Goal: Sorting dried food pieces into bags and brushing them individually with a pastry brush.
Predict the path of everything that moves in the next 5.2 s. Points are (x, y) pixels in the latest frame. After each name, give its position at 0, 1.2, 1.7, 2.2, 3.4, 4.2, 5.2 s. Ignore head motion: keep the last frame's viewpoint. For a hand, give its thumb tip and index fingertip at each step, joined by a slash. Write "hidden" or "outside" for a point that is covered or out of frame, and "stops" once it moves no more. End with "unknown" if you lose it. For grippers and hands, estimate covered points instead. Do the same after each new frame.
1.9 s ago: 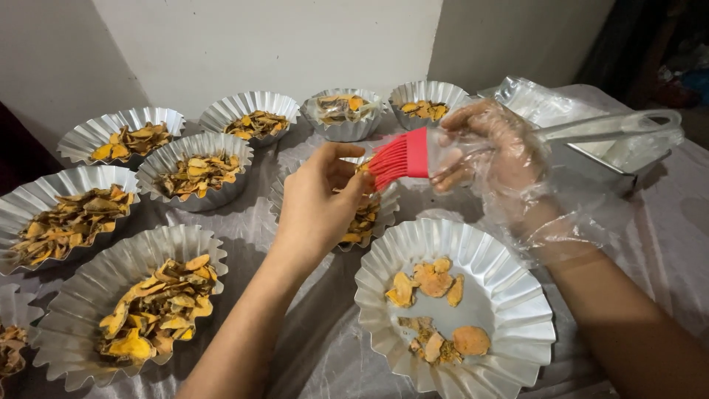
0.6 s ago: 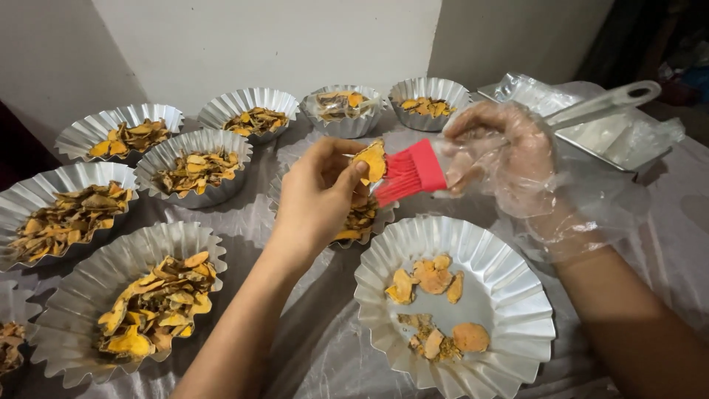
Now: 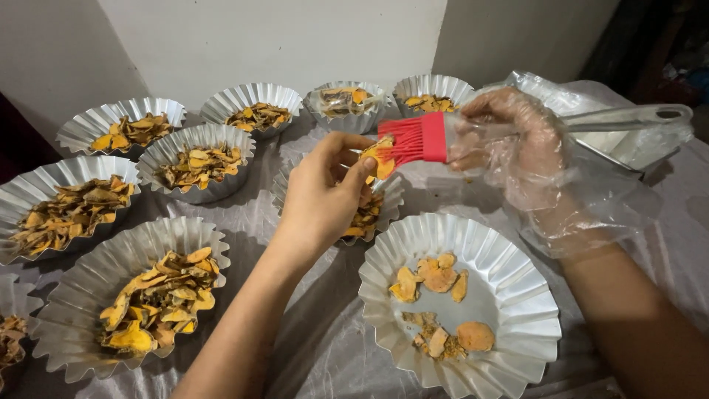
red silicone pastry brush with clear handle: (501, 131) (501, 134) (496, 143) (502, 144) (519, 140) stops
large round dried orange slice: (380, 157) (381, 162) (379, 170) (379, 169) (422, 226) (427, 283) (427, 283)
left hand: (369, 160)/(372, 145) (369, 163)/(377, 147) (370, 164)/(378, 150) (369, 161)/(377, 149) (427, 213)/(412, 231) (433, 242)/(406, 239) (430, 232)/(412, 240)
right hand: (494, 102)/(466, 110) (497, 101)/(469, 107) (477, 119)/(454, 123) (483, 121)/(457, 124) (503, 114)/(484, 119) stops

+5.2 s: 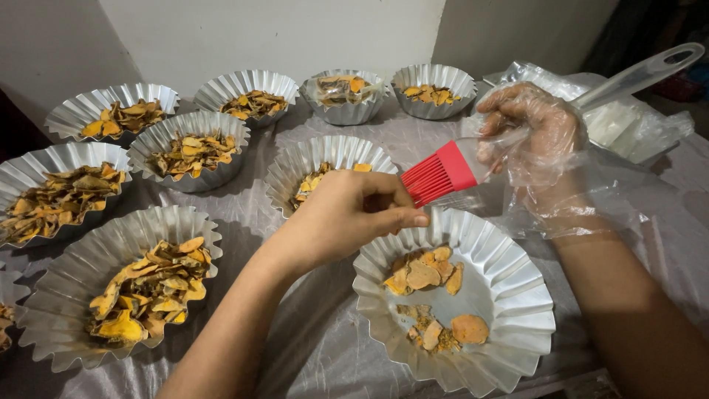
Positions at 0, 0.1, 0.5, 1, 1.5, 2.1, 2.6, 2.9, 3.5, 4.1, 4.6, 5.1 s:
red silicone pastry brush with clear handle: (521, 132) (521, 132) (521, 132) (523, 132) (524, 132) (517, 128) (520, 134) (510, 130) (510, 124) (519, 123) (518, 124) (503, 135)
left hand: (427, 224)/(409, 231) (429, 226)/(413, 229) (428, 231)/(418, 232) (428, 233)/(417, 232) (406, 194)/(409, 194) (392, 170)/(393, 166) (391, 170)/(394, 167) (384, 168)/(389, 165) (389, 168)/(391, 164) (363, 190)/(348, 173) (347, 201)/(346, 189) (346, 178)/(352, 170)
right hand: (504, 105)/(485, 110) (504, 105)/(485, 109) (505, 106)/(487, 108) (506, 104)/(488, 108) (502, 104)/(489, 106) (497, 97)/(482, 100) (496, 102)/(482, 109) (506, 82)/(468, 117) (522, 106)/(480, 112) (495, 110)/(484, 110) (492, 108)/(485, 107) (488, 112)/(464, 126)

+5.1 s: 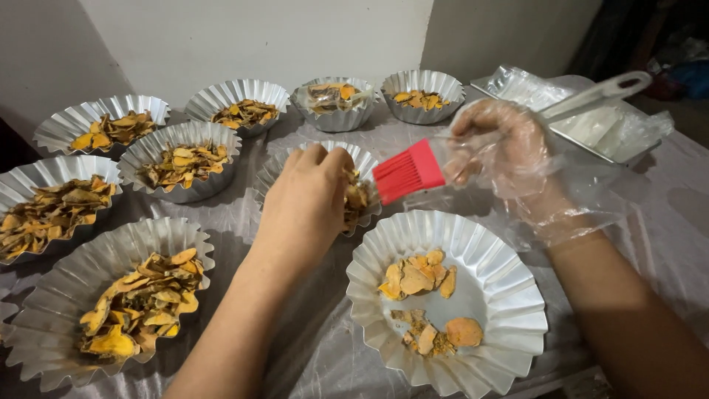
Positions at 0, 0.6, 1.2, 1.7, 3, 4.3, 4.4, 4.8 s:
red silicone pastry brush with clear handle: (490, 139) (477, 150) (475, 139) (474, 134) (493, 142) (492, 139) (491, 139) (485, 134)
small narrow dried orange piece: hidden (365, 185) (359, 182) (363, 167) (373, 170) (387, 188) (385, 186) (380, 180)
left hand: (337, 184)/(344, 176) (351, 187)/(352, 177) (353, 188)/(356, 175) (353, 179)/(354, 170) (363, 170)/(368, 163) (381, 187)/(385, 179) (379, 183)/(381, 175) (376, 175)/(377, 170)
right hand: (475, 117)/(452, 130) (459, 116)/(434, 131) (468, 109)/(449, 121) (483, 106)/(465, 110) (496, 109)/(477, 121) (495, 105)/(478, 109) (494, 107)/(477, 110) (488, 110)/(470, 111)

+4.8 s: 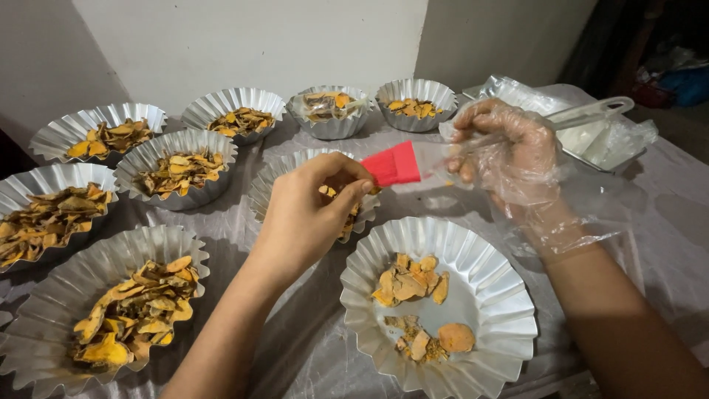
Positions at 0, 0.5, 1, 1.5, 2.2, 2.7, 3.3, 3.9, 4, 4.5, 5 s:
red silicone pastry brush with clear handle: (476, 144) (483, 158) (480, 142) (478, 146) (470, 153) (472, 152) (478, 148) (481, 156) (477, 149) (487, 162) (493, 140)
small narrow dried orange piece: (373, 190) (375, 191) (374, 192) (375, 188) (376, 192) (376, 190) (377, 191) (373, 202) (373, 200) (373, 202) (386, 226)
left hand: (370, 184)/(371, 180) (370, 187)/(372, 183) (370, 191)/(373, 186) (371, 192)/(372, 188) (371, 192)/(373, 188) (370, 190)/(373, 186) (372, 192)/(375, 190) (371, 191)/(374, 190) (370, 190)/(373, 189) (371, 191)/(373, 191) (384, 212)/(390, 211)
right hand: (479, 120)/(462, 121) (489, 120)/(470, 122) (489, 111)/(477, 112) (490, 110)/(470, 115) (483, 116)/(458, 124) (489, 114)/(462, 126) (481, 105)/(462, 119) (493, 117)/(472, 127) (492, 122)/(473, 125) (478, 160)/(476, 117) (516, 101)/(504, 108)

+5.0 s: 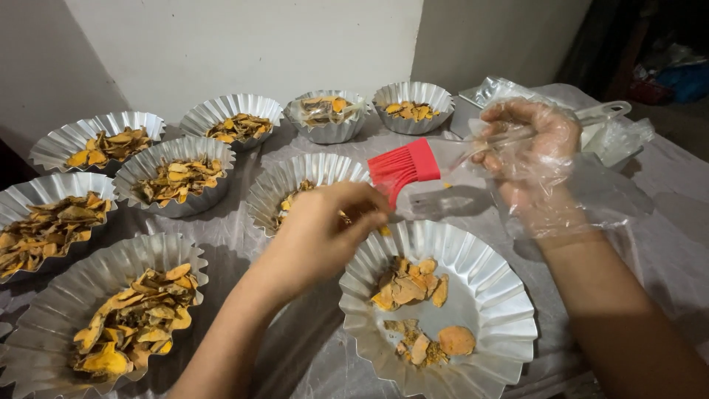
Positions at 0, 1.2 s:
small narrow dried orange piece: (383, 229) (388, 261)
left hand: (381, 216)/(388, 215) (338, 232)/(339, 217)

